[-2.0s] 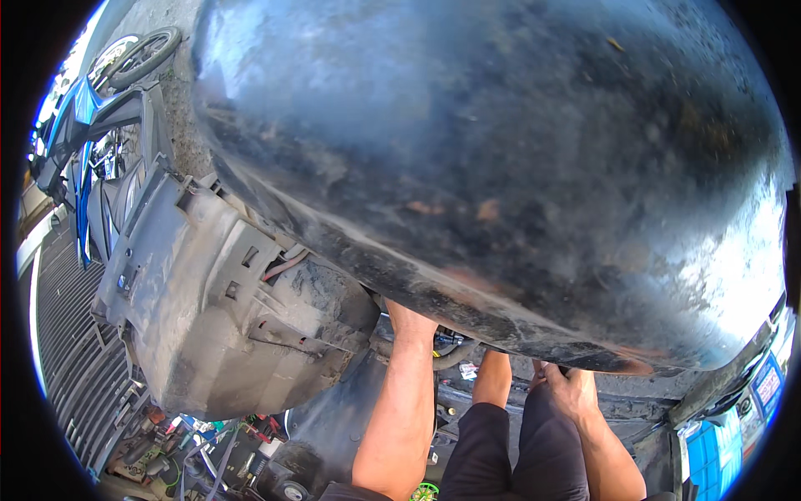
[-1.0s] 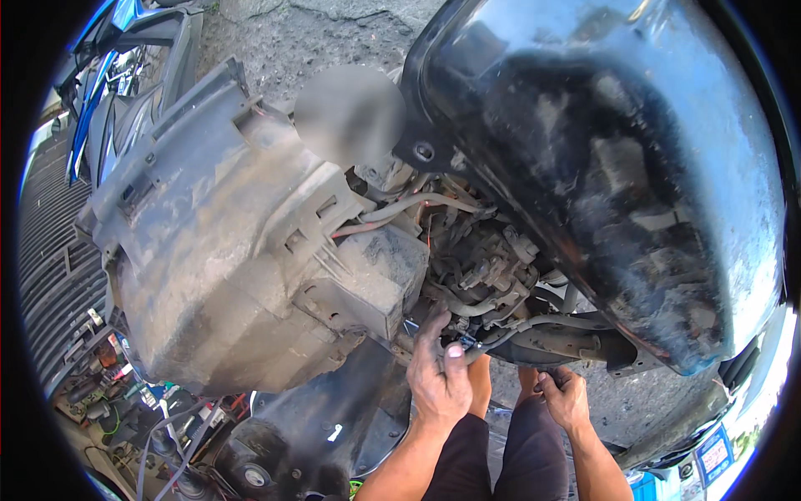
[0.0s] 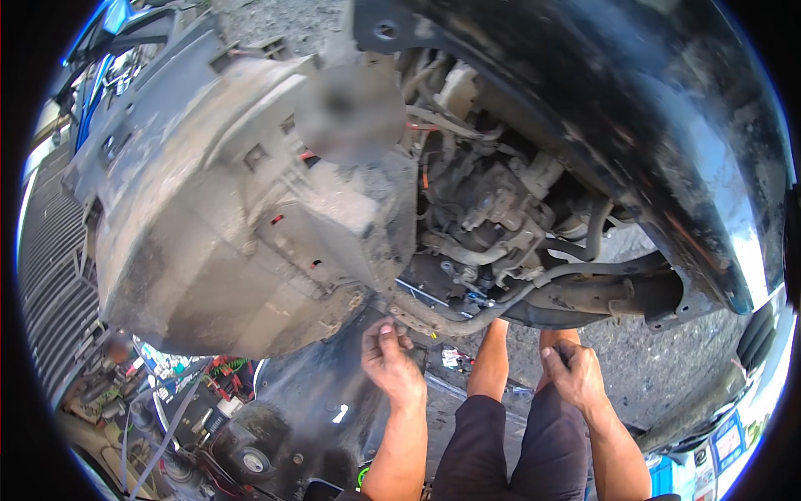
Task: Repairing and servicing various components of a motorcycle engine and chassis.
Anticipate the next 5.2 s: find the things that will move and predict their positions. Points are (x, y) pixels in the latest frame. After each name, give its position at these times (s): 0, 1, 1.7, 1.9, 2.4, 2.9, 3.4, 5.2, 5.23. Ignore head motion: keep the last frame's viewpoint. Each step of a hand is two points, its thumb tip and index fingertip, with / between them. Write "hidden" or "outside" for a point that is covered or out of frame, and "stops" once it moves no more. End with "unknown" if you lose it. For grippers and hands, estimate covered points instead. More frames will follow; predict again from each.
left hand: (387, 324)/(391, 318) (432, 269)/(418, 251) (424, 278)/(416, 257) (424, 281)/(422, 270) (429, 250)/(403, 238) (411, 330)/(399, 315) (460, 284)/(440, 259) stops
right hand: (549, 352)/(554, 362) (542, 362)/(548, 371) (522, 356)/(532, 361) (512, 361)/(521, 363) (509, 362)/(518, 367) (493, 311)/(507, 293) (509, 318)/(519, 310) (495, 315)/(504, 297) (495, 315)/(504, 296)

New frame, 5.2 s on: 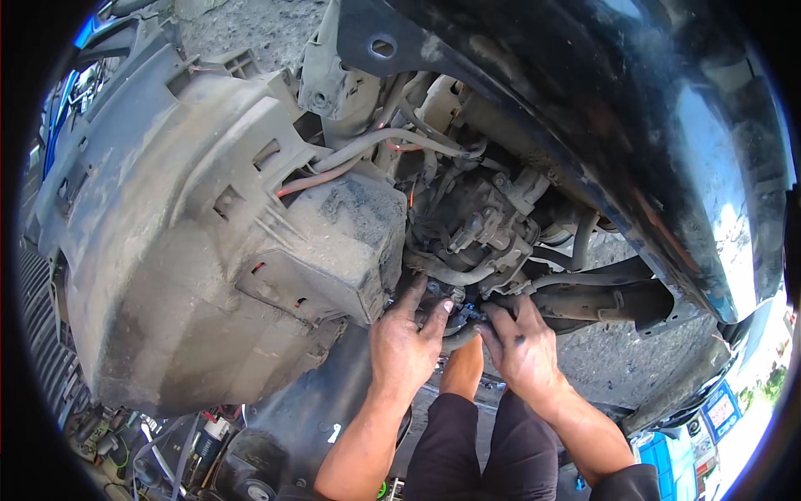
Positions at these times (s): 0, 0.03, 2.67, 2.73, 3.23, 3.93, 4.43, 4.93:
left hand: (447, 303)/(421, 278) (446, 303)/(420, 279) (424, 356)/(422, 354) (422, 346)/(418, 344) (403, 301)/(397, 299) (449, 323)/(455, 315) (380, 338)/(387, 331) (364, 338)/(369, 333)
right hand: (485, 326)/(493, 308) (485, 326)/(493, 307) (531, 359)/(542, 348) (523, 355)/(530, 344) (446, 332)/(438, 320) (445, 276)/(433, 259) (430, 261)/(446, 241) (445, 244)/(432, 226)

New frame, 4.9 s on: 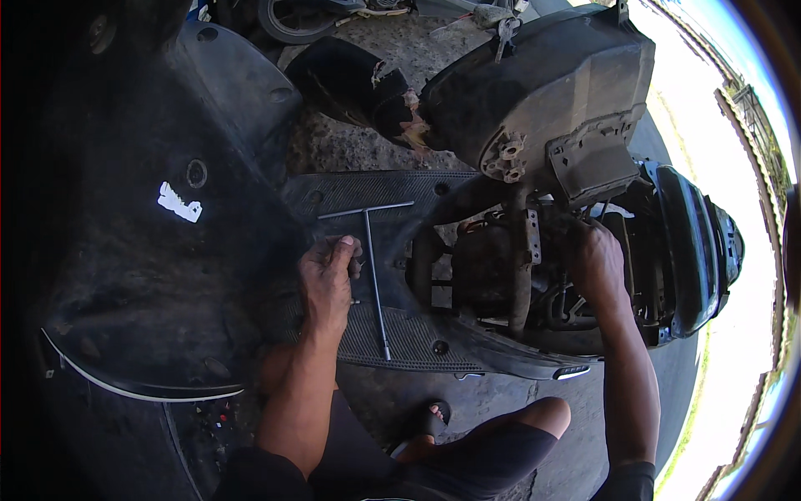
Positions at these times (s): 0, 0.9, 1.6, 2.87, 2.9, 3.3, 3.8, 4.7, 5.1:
metal T-handle socket wrench: (373, 269) (373, 269) (365, 249) (703, 208) (705, 208) (687, 186) (682, 179) (676, 186) (672, 197)
left hand: (350, 236)/(354, 243) (345, 230)/(351, 238) (324, 214)/(340, 222) (460, 198)/(465, 195) (463, 196)/(469, 196) (466, 201)/(469, 201) (482, 211)/(486, 212) (484, 205)/(488, 208) (411, 202)/(419, 210)
right hand: (567, 239)/(567, 227) (562, 255)/(562, 257) (387, 308)/(396, 306) (670, 215)/(668, 206) (672, 215)/(671, 206) (654, 210)/(653, 201) (643, 207)/(643, 195) (626, 211)/(627, 202) (651, 196)/(642, 185)

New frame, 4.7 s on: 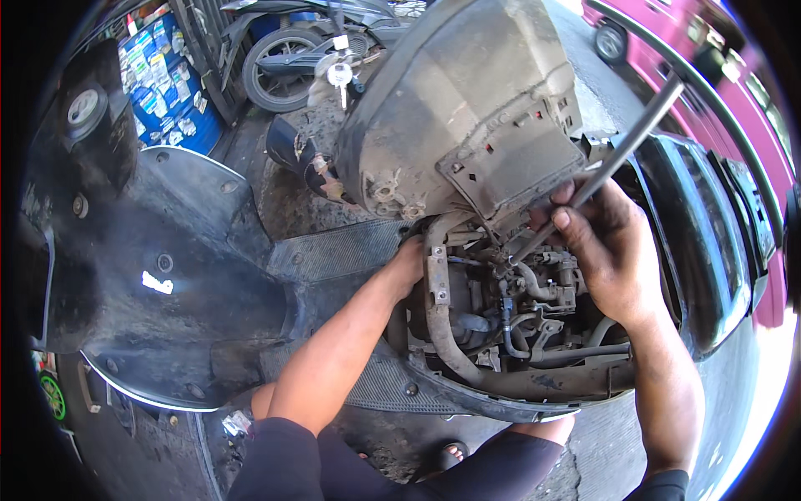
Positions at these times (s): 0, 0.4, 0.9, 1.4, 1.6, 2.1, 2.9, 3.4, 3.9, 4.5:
metal T-handle socket wrench: (622, 150) (616, 170) (658, 206) (675, 197) (615, 229) (602, 170) (556, 131) (547, 150) (547, 140) (535, 123)
left hand: (445, 238)/(457, 239) (374, 248)/(385, 254) (383, 202)/(368, 199) (384, 204)/(377, 210) (383, 205)/(376, 211) (350, 236)/(352, 236) (583, 155)/(557, 132) (593, 146)/(554, 117) (585, 153)/(539, 106) (573, 47)/(603, 87)
right hand: (557, 213)/(560, 200) (593, 179)/(581, 169) (684, 160)/(679, 155) (693, 161)/(689, 137) (653, 173)/(646, 162) (535, 222)/(547, 221) (514, 230)/(506, 202) (522, 236)/(511, 208) (522, 226)/(513, 206) (517, 199)/(545, 154)

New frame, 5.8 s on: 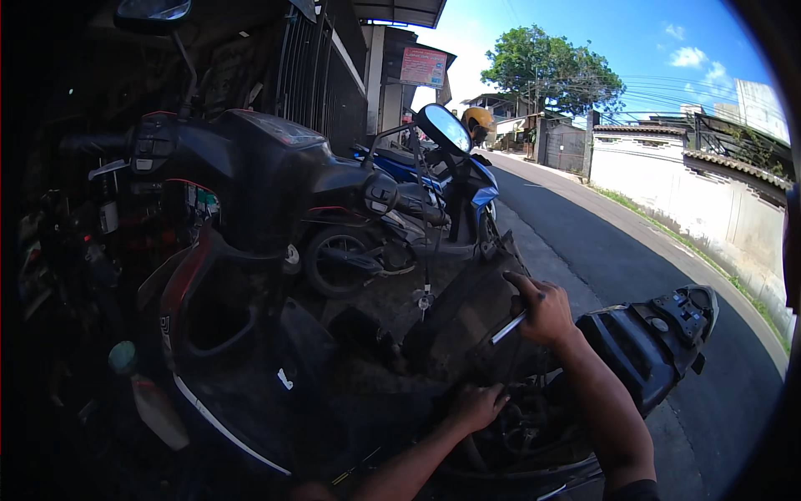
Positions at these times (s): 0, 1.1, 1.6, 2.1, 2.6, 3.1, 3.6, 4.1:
metal T-handle socket wrench: (513, 328) (419, 432) (388, 452) (382, 434) stops
yellow-handled screwdriver: (347, 472) (361, 460) (350, 452) (360, 450) stops
left hand: (505, 395)/(498, 392) (370, 474)/(349, 457) (350, 459)/(343, 457) (400, 470)/(386, 447) (398, 463)/(393, 462) (399, 465)/(392, 470) (348, 441)/(339, 423) (345, 425)/(343, 428)
right hand: (517, 309)/(505, 274) (430, 442)/(428, 430) (396, 484)/(396, 463) (415, 470)/(389, 482) outside/(438, 496) outside/(480, 500) (537, 491)/(531, 489) (494, 403)/(496, 416)

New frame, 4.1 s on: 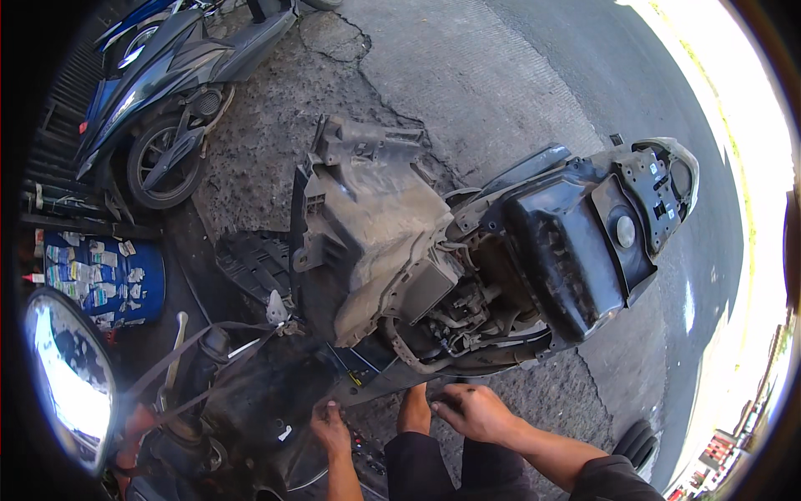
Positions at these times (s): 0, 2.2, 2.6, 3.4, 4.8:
dusty plastic under-seat storage box: (372, 232) (372, 232) (372, 232) (370, 261) (428, 319)
black motorcycle seat: (254, 263) (254, 263) (254, 263) (273, 265) (75, 355)
left hand: (332, 403)/(332, 399) outside outside (249, 270)/(259, 282) (259, 492)/(214, 492)
right hand: (435, 407)/(440, 395) (116, 374)/(81, 343) (196, 202)/(210, 183) (338, 132)/(396, 138) (504, 257)/(515, 262)

